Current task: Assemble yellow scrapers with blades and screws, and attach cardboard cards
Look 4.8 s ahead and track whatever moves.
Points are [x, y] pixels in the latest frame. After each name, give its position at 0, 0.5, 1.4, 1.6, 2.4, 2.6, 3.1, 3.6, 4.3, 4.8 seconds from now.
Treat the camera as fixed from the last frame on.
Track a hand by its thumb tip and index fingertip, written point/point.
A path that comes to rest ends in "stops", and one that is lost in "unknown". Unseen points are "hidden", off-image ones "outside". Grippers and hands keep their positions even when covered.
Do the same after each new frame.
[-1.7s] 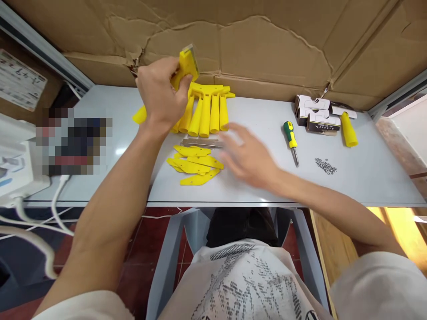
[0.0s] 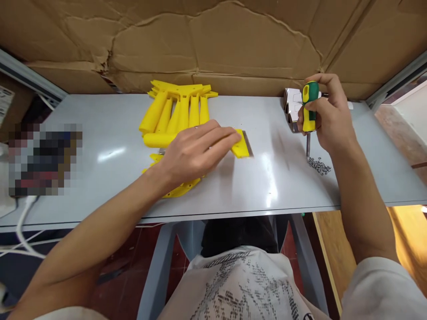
yellow scraper with blade: [204, 141] [219, 163] [200, 125] [207, 130] [221, 160] [222, 157] [221, 156] [219, 159] [222, 151] [212, 152]
green and yellow screwdriver: [309, 120] [341, 138] [327, 147] [336, 130] [268, 143] [270, 141] [274, 145] [279, 137] [289, 129] [308, 101]
small metal screw: hidden hidden hidden [313, 134] [244, 145] [245, 143] [244, 142] [247, 147] hidden hidden
left hand: [226, 144]/[241, 142] [258, 163]/[263, 158] [222, 95]/[217, 100] [224, 104]/[219, 107] [251, 138]/[241, 143] [250, 137]/[241, 142] [251, 138]/[241, 140] [255, 148]/[244, 145] [247, 149]/[245, 146] [239, 155]/[239, 159]
right hand: [304, 108]/[311, 81] [328, 144]/[326, 144] [318, 150]/[320, 150] [314, 139]/[316, 136] [240, 150]/[248, 146] [241, 150]/[249, 145] [245, 147]/[246, 144] [245, 153]/[254, 146] [275, 141]/[282, 118] [309, 92]/[328, 64]

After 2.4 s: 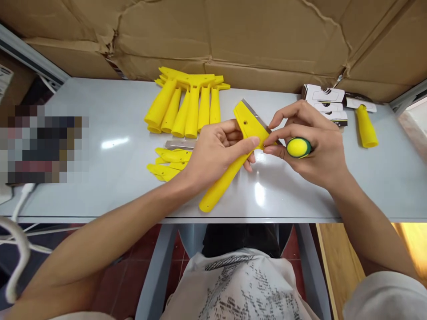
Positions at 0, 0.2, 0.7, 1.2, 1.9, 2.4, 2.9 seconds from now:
yellow scraper with blade: [237, 162] [238, 158] [239, 158] [237, 161] [241, 153] [225, 151] [224, 155]
green and yellow screwdriver: [297, 148] [300, 145] [302, 152] [311, 143] [321, 135] [347, 104] [317, 118]
left hand: [274, 139]/[260, 143] [274, 138]/[260, 142] [276, 140]/[261, 140] [280, 152]/[265, 147] [269, 152]/[268, 149] [255, 156]/[253, 160] [256, 164]/[251, 165]
right hand: [260, 152]/[267, 148] [261, 152]/[268, 146] [264, 149]/[268, 146] [266, 156]/[276, 149] [302, 145]/[314, 119] [361, 89]/[383, 56] [325, 110]/[344, 72]

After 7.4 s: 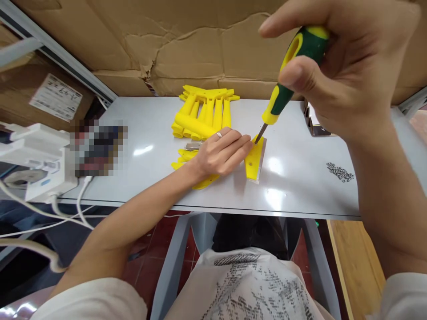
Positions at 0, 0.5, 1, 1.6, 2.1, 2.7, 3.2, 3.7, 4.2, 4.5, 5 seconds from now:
yellow scraper with blade: [219, 139] [221, 144] [217, 140] [219, 144] [209, 139] [215, 139] stops
green and yellow screwdriver: [284, 91] [278, 91] [267, 93] [278, 93] [354, 66] [278, 126] [296, 131] stops
left hand: [246, 143]/[249, 149] [247, 145]/[252, 153] [246, 142]/[244, 153] [247, 144]/[250, 151] [230, 131]/[243, 134] [232, 130]/[245, 131] [236, 130]/[247, 132] [233, 133]/[246, 131] stops
right hand: [287, 55]/[261, 17] [291, 58]/outside [270, 87]/[266, 37] [265, 82]/[260, 60] [302, 69]/[297, 57] [276, 132]/[270, 126] [330, 163]/[327, 159] [332, 163]/[328, 166] [330, 156]/[328, 160] [361, 153]/[352, 154] [342, 152]/[332, 150]

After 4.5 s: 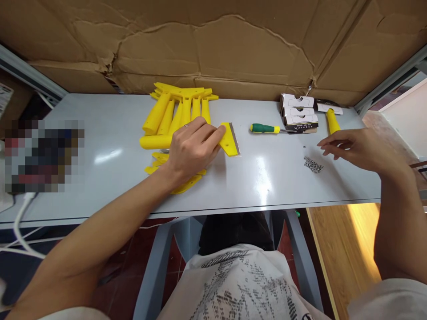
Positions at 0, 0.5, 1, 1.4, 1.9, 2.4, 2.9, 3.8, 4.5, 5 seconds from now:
yellow scraper with blade: [192, 140] [193, 141] [192, 141] [194, 142] [191, 141] [188, 141] [186, 140] [187, 139] [184, 136] [183, 135]
small metal screw: hidden hidden hidden [323, 165] [308, 149] [235, 155] hidden hidden [238, 140] [248, 151]
left hand: [212, 133]/[228, 132] [213, 133]/[227, 134] [213, 131]/[226, 132] [215, 133]/[227, 134] [217, 140]/[238, 128] [223, 142]/[239, 132] [220, 135]/[228, 134] [218, 130]/[226, 128] [212, 125]/[219, 122] [210, 125]/[217, 122]
right hand: [327, 147]/[320, 148] [313, 147]/[305, 146] [335, 161]/[332, 161] [329, 167]/[323, 167] [312, 148]/[311, 150] [241, 150]/[242, 160] [240, 142]/[238, 153] [231, 135]/[232, 143] [241, 134]/[240, 141] [252, 152]/[250, 152]

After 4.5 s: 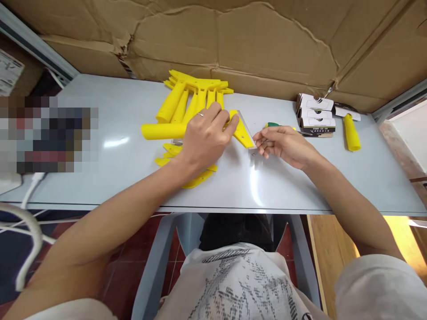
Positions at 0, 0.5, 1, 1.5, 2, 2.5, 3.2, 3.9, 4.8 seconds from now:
yellow scraper with blade: [200, 131] [200, 129] [203, 133] [212, 140] stops
small metal screw: [254, 140] [261, 152] [262, 140] [252, 154] [245, 148] hidden hidden hidden hidden
left hand: [230, 121]/[236, 119] [228, 121]/[235, 118] [232, 128]/[240, 127] [242, 137]/[244, 140] [232, 136]/[237, 138] [228, 132]/[238, 134] [228, 133]/[238, 135] [230, 135]/[241, 137] [230, 136]/[240, 138]
right hand: [259, 134]/[256, 141] [265, 153]/[263, 153] [261, 142]/[262, 141] [255, 149]/[254, 157] [263, 150]/[246, 157] [327, 147]/[315, 143] [330, 148]/[327, 142] [322, 172]/[323, 161] [326, 162]/[336, 161]

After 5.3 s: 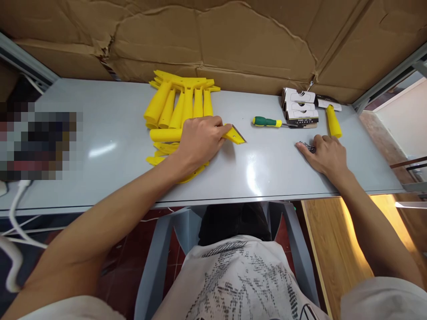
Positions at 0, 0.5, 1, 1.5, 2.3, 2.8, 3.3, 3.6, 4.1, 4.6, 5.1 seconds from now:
yellow scraper with blade: [199, 135] [196, 123] [190, 118] [211, 152] [237, 172] [233, 169] [234, 169] [234, 171] [235, 173] [240, 165] [249, 148]
small metal screw: hidden [322, 127] [254, 132] [259, 131] [263, 132] [253, 145] [253, 144] [254, 145] [255, 146] [261, 141] hidden
left hand: [219, 133]/[229, 132] [221, 114]/[217, 116] [219, 114]/[212, 113] [250, 139]/[239, 137] [271, 159]/[263, 157] [265, 150]/[257, 149] [265, 148]/[256, 149] [265, 150]/[253, 150] [267, 156]/[254, 151] [273, 149]/[260, 145] [270, 140]/[261, 140]
right hand: [298, 144]/[313, 148] [328, 126]/[328, 124] [259, 125]/[265, 115] [260, 126]/[262, 125] [260, 132]/[262, 117] [253, 146]/[247, 127] [254, 146]/[249, 133] [255, 146]/[253, 142] [255, 148]/[256, 147] [259, 147]/[268, 137] [266, 147]/[277, 128]

